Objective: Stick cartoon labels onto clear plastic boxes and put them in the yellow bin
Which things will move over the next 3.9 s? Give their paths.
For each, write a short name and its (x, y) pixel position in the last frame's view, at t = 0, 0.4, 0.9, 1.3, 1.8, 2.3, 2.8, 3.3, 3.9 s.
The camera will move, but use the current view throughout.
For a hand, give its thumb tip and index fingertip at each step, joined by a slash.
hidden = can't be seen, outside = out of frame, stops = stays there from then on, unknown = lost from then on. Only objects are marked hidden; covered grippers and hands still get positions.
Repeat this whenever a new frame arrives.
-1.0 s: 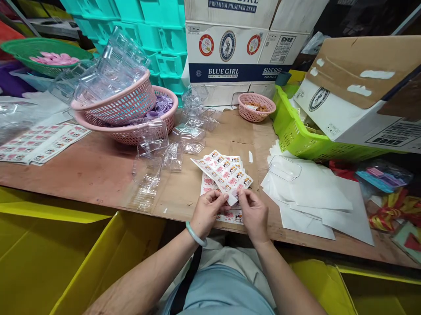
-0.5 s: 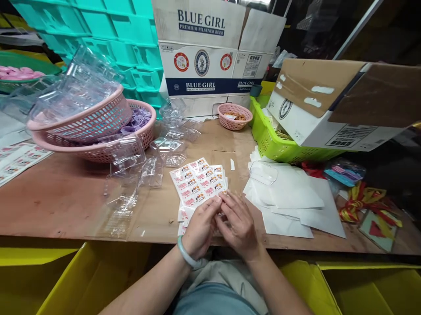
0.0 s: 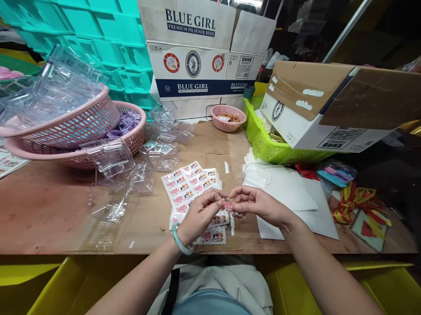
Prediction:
cartoon label sheet: (188, 189) (188, 189) (188, 189) (188, 189) (188, 189) (188, 189) (188, 189) (188, 189) (201, 201)
clear plastic box: (258, 175) (255, 179) (218, 196) (197, 217) (192, 219) (191, 221) (191, 220) (204, 215) (235, 170)
small cartoon label: (228, 205) (242, 159) (236, 183) (202, 212) (196, 212) (194, 213) (194, 211) (205, 211) hidden
left hand: (225, 201)/(225, 210) (223, 218)/(225, 207) (200, 187)/(208, 182) (197, 199)/(201, 207) (188, 211)/(194, 201) (186, 213)/(193, 202) (186, 214)/(193, 202) (198, 224)/(200, 207) (176, 194)/(167, 176)
right hand: (236, 205)/(231, 201) (252, 168)/(239, 158) (228, 184)/(249, 166) (206, 207)/(206, 208) (195, 208)/(201, 213) (193, 212)/(198, 216) (193, 211)/(197, 215) (204, 225)/(209, 200) (211, 184)/(217, 166)

